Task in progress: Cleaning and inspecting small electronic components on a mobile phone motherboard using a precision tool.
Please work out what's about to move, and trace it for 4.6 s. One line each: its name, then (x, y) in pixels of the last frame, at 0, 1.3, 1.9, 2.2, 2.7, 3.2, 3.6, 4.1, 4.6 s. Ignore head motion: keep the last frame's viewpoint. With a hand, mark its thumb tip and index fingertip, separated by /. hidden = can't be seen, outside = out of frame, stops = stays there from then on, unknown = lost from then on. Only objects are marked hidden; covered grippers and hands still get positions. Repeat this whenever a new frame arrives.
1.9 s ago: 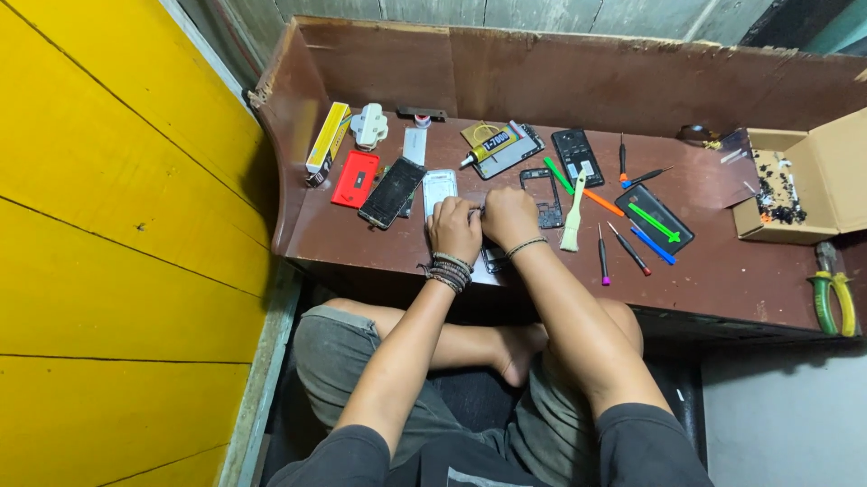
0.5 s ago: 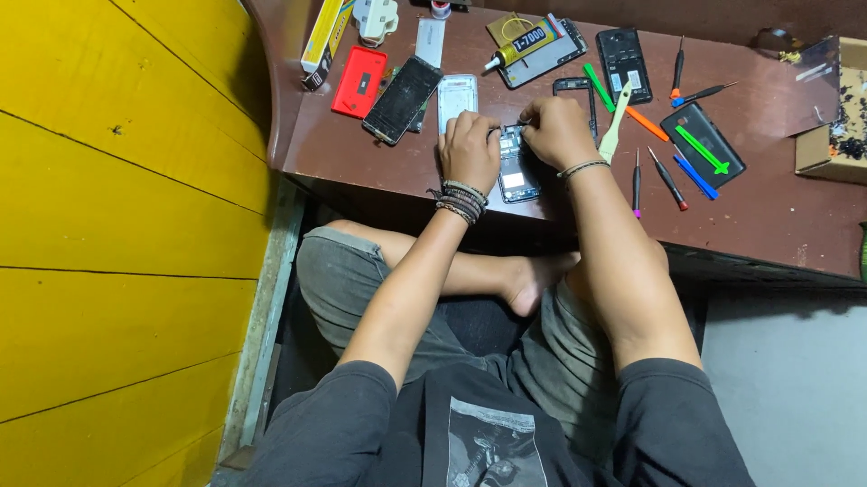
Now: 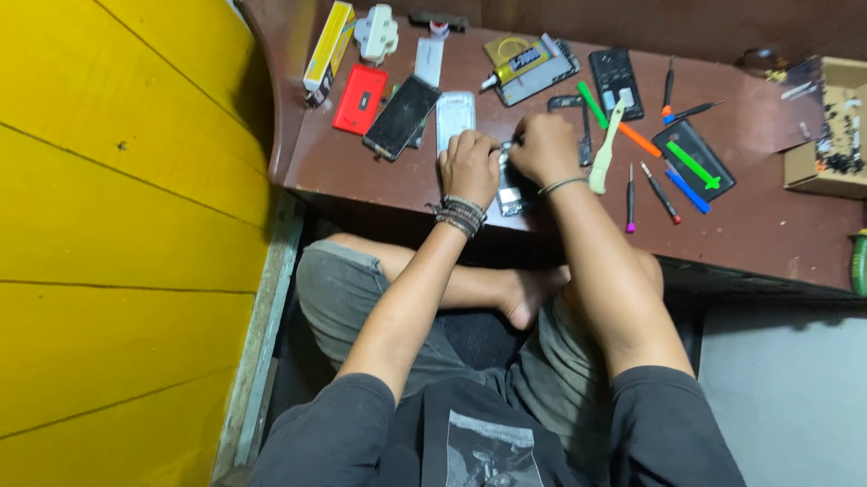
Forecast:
right hand: (519, 145)/(521, 136) (528, 137)/(524, 133) (529, 130)/(526, 126) (526, 149)/(513, 149) stops

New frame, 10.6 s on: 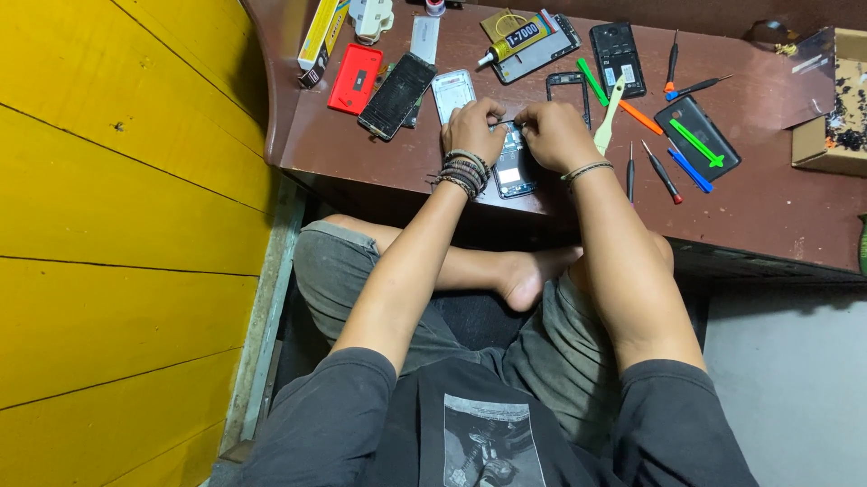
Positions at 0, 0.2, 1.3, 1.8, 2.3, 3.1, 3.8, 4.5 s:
opened black phone with exposed motherboard: (512, 160) (512, 158) (509, 163) (514, 158) (503, 151) (513, 148) (612, 109) (644, 112)
left hand: (501, 128)/(502, 116) (502, 128)/(503, 119) (502, 130)/(501, 119) (502, 128)/(501, 120) (504, 132)/(503, 121) (504, 130)/(497, 127) (571, 100)/(577, 75) (596, 118)/(603, 79)
right hand: (528, 131)/(519, 124) (530, 133)/(520, 126) (516, 128)/(519, 118) (526, 124)/(525, 117) (494, 167)/(531, 125) (513, 170)/(533, 102) (591, 134)/(605, 103) (601, 123)/(616, 105)

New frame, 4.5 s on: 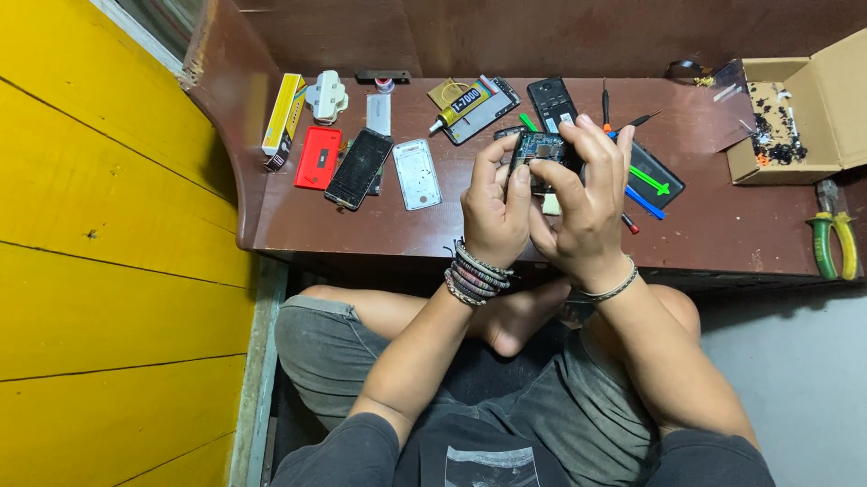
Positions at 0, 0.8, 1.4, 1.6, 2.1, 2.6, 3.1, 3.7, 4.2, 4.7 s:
opened black phone with exposed motherboard: (555, 162) (555, 165) (554, 167) (555, 167) (555, 165) (554, 169) (544, 174) (541, 172) (518, 170) (499, 164)
left hand: (517, 172)/(516, 139) (521, 178)/(520, 139) (520, 178)/(519, 142) (523, 176)/(520, 142) (521, 176)/(521, 140) (504, 163)/(507, 134) (486, 154)/(507, 146) (499, 167)/(507, 145) (476, 170)/(481, 153) (478, 181)/(472, 173)
right hand: (523, 176)/(529, 160) (525, 181)/(532, 164) (522, 182)/(529, 161) (525, 182)/(540, 158) (523, 182)/(535, 164) (516, 192)/(568, 130) (503, 195)/(548, 137) (503, 197)/(549, 135) (553, 168)/(543, 153) (533, 178)/(529, 172)

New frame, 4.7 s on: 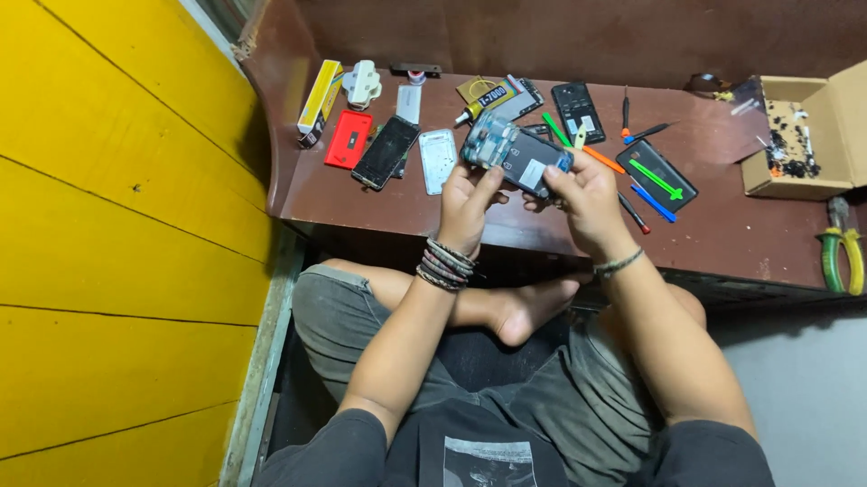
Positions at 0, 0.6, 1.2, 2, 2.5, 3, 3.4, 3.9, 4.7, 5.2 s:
opened black phone with exposed motherboard: (516, 154) (526, 200) (529, 201) (532, 197) (530, 194) (523, 196) (513, 186) (517, 186) (522, 189) (528, 187)
left hand: (496, 169)/(490, 163) (521, 201)/(526, 183) (527, 202)/(531, 185) (525, 199)/(529, 183) (526, 204)/(528, 191) (521, 203)/(525, 184) (515, 183)/(509, 154) (532, 190)/(517, 157) (531, 187)/(521, 159) (539, 183)/(529, 168)
right hand: (548, 168)/(544, 163) (558, 191)/(561, 185) (557, 190)/(565, 191) (555, 175)/(556, 179) (554, 179)/(557, 183) (553, 190)/(556, 188) (540, 185)/(545, 173) (539, 187)/(547, 176) (556, 181)/(555, 177) (553, 185)/(550, 181)

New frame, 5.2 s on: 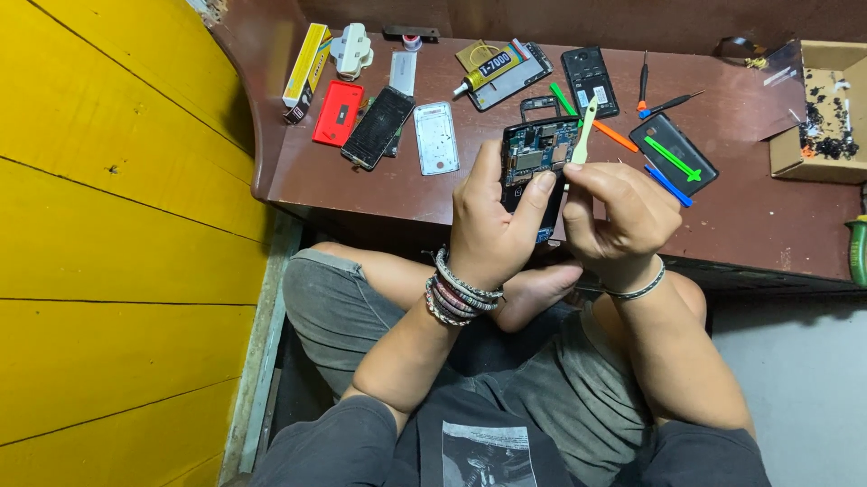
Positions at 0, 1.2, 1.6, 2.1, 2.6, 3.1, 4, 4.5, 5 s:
opened black phone with exposed motherboard: (535, 177) (529, 185) (531, 183) (530, 180) (521, 181) (513, 187) (509, 194) (500, 198) (499, 199)
left hand: (548, 173)/(537, 155) (545, 190)/(529, 178) (543, 193)/(528, 178) (541, 189)/(526, 175) (529, 181)/(519, 150) (527, 191)/(508, 153) (528, 223)/(500, 173) (521, 226)/(491, 184) (523, 224)/(492, 183)
right hand: (564, 175)/(562, 170) (559, 178)/(571, 176) (559, 175)/(572, 179) (556, 171)/(569, 178) (549, 173)/(559, 177) (533, 190)/(546, 193) (534, 211)/(545, 218) (518, 224)/(532, 225) (524, 228)/(536, 223)

